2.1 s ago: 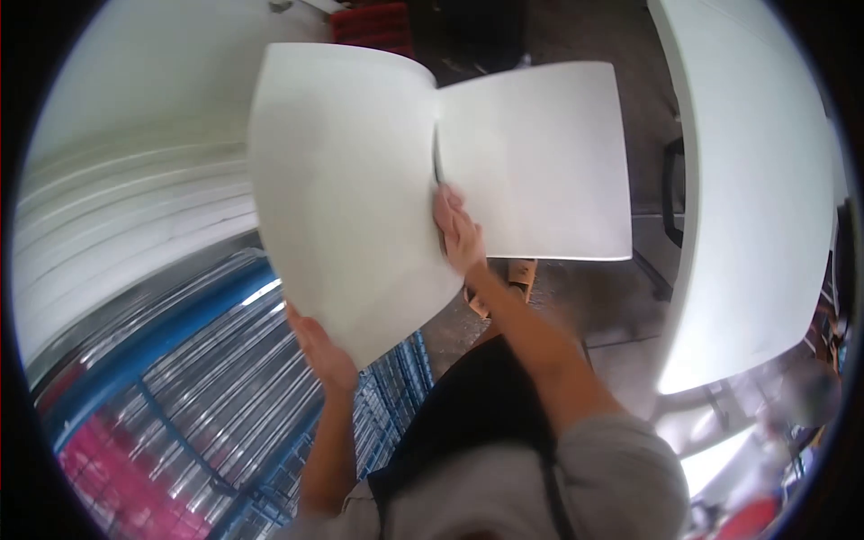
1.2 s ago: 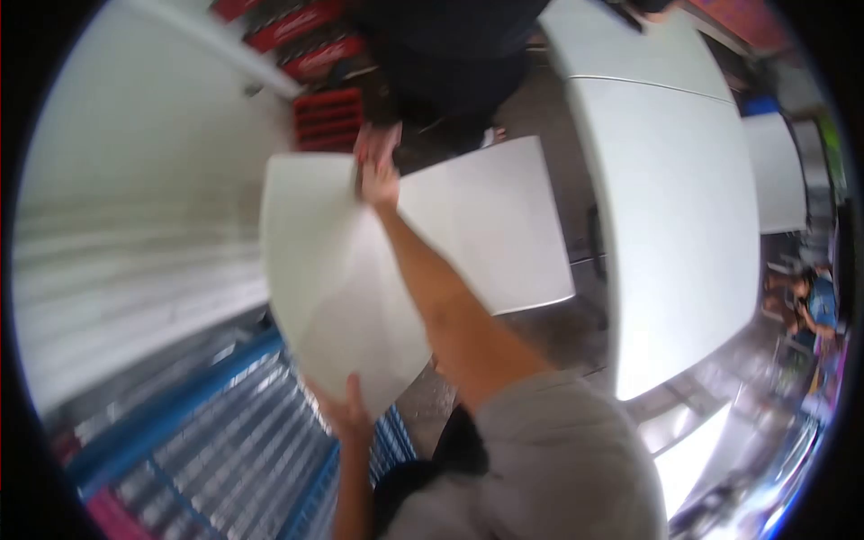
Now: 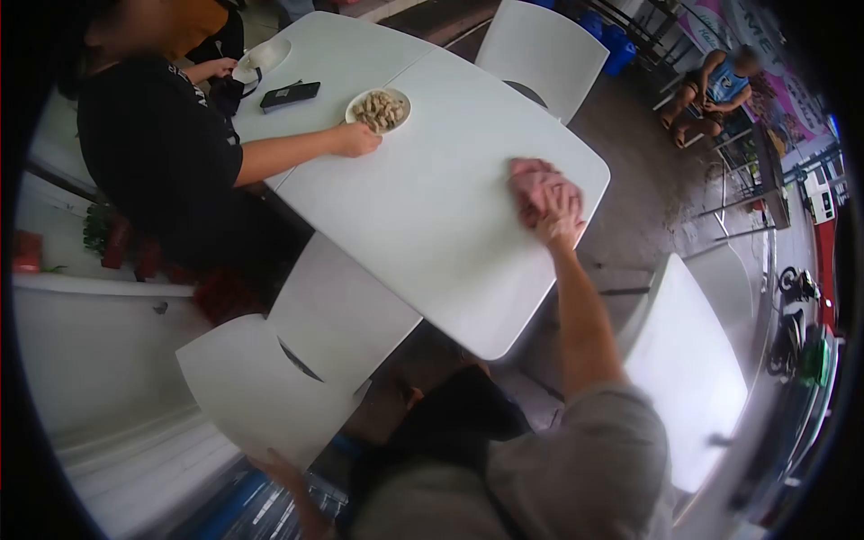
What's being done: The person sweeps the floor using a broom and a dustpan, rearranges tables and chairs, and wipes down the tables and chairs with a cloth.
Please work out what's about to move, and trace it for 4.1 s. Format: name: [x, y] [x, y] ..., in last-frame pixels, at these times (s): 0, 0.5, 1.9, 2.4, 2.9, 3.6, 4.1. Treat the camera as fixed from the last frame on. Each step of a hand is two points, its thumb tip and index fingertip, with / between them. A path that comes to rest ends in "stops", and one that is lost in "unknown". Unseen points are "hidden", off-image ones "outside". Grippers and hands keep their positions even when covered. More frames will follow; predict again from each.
pink cloth: [543, 192] [426, 229] [660, 356] [691, 327] [702, 382] [679, 451] [713, 332]
left hand: [265, 447]/[245, 451] [283, 434]/[249, 435] [572, 357]/[572, 352] [684, 278]/[684, 271] [692, 249]/[682, 251] [690, 249]/[682, 248] [690, 261]/[699, 267]
right hand: [541, 212]/[545, 186] [440, 243]/[425, 222] [638, 364]/[659, 347] [677, 334]/[690, 324] [699, 373]/[703, 380] [682, 445]/[680, 456] [708, 332]/[713, 334]

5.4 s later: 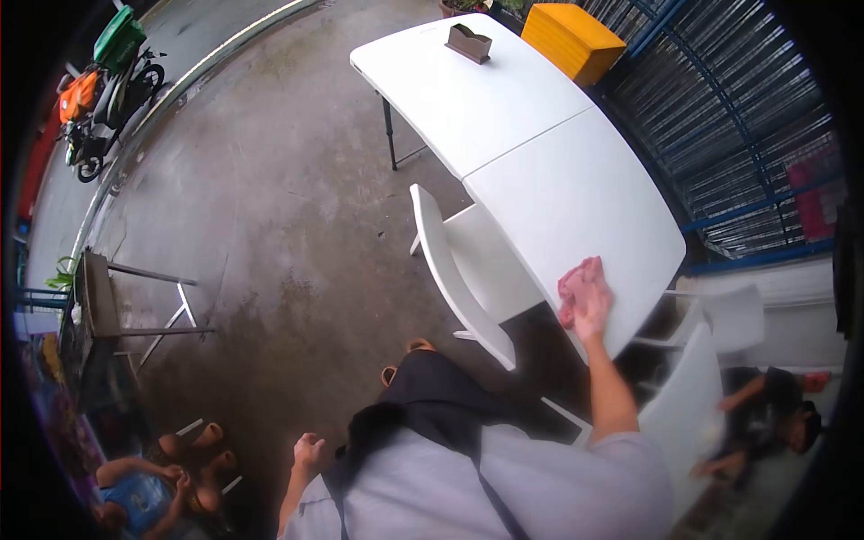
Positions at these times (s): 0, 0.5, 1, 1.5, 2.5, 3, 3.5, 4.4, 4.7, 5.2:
pink cloth: [582, 290] [475, 133] [465, 89] [576, 119] [571, 87] [407, 35] [478, 76] [432, 95] [529, 192] [559, 360]
brown napkin holder: [468, 45] [468, 45] [468, 45] [473, 45] [375, 12] [376, 1] [378, 10] [486, 89] [518, 120] [535, 148]
left hand: [326, 438]/[315, 433] [275, 279]/[275, 269] [362, 59]/[367, 49] [460, 31]/[474, 14] [374, 0]/outside outside [371, 0]/outside [472, 69]/[485, 57] [507, 102]/[517, 90] [509, 156]/[527, 130]
right hand: [575, 305]/[584, 282] [464, 145]/[470, 123] [459, 106]/[472, 89] [576, 110]/[586, 121] [564, 89]/[575, 86] [413, 43]/[417, 34] [467, 79]/[481, 74] [410, 103]/[423, 89] [501, 199]/[522, 189] [571, 363]/[565, 373]

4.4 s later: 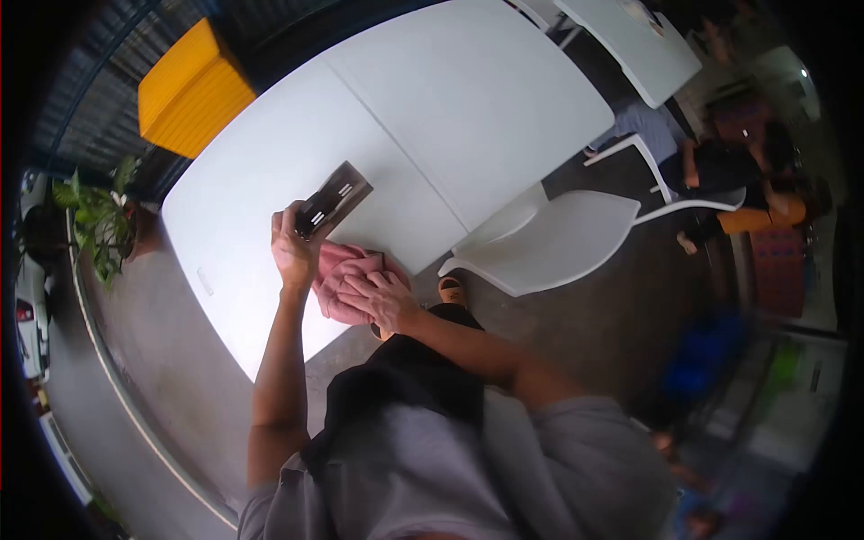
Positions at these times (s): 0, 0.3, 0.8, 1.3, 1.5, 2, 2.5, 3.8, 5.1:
pink cloth: [354, 281] [497, 163] [637, 164] [627, 242] [623, 260] [597, 264] [520, 287] [518, 230] [634, 190]
brown napkin holder: [332, 201] [374, 160] [405, 142] stops
white plastic chair: [540, 240] [540, 240] [540, 240] [558, 263] [550, 282] [541, 291] [527, 325] [533, 316] [621, 237]
left hand: [327, 224]/[303, 204] [377, 173]/[356, 157] [484, 184]/[451, 155] [502, 296]/[503, 298] [487, 321]/[485, 322] [559, 331]/[543, 335] [575, 380]/[566, 390] [570, 373]/[563, 385] [619, 250]/[600, 291]
right hand: [370, 310]/[347, 294] [502, 196]/[495, 170] [645, 157]/[645, 161] [625, 227]/[616, 222] [618, 247]/[608, 229] [595, 263]/[586, 255] [543, 288]/[529, 300] [529, 240]/[517, 234] [637, 177]/[640, 174]

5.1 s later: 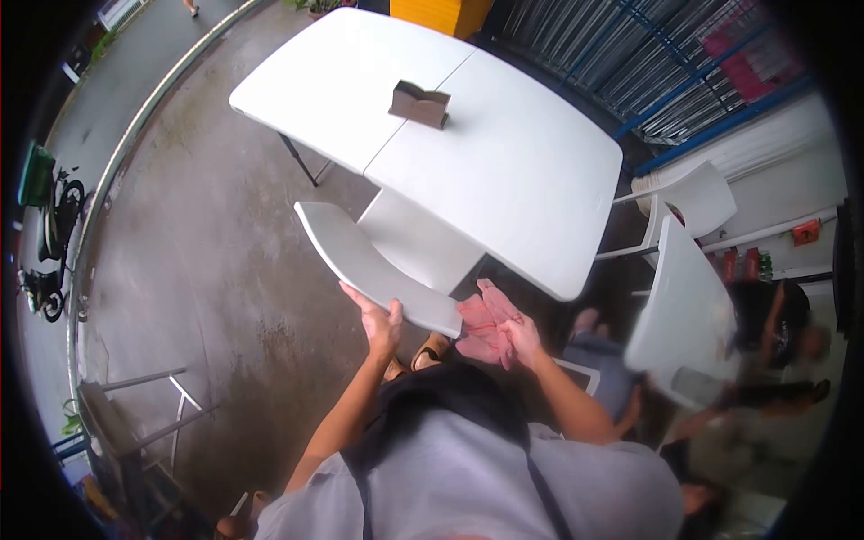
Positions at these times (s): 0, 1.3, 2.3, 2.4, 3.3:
pink cloth: [486, 325] [505, 426] outside outside outside
brown napkin holder: [419, 105] [468, 104] outside outside outside
white plastic chair: [391, 263] [461, 295] [461, 295] hidden hidden
left hand: [394, 302]/[341, 287] [452, 109]/[465, 90] outside outside outside
right hand: [504, 324]/[508, 325] [504, 450]/[511, 438] outside outside outside

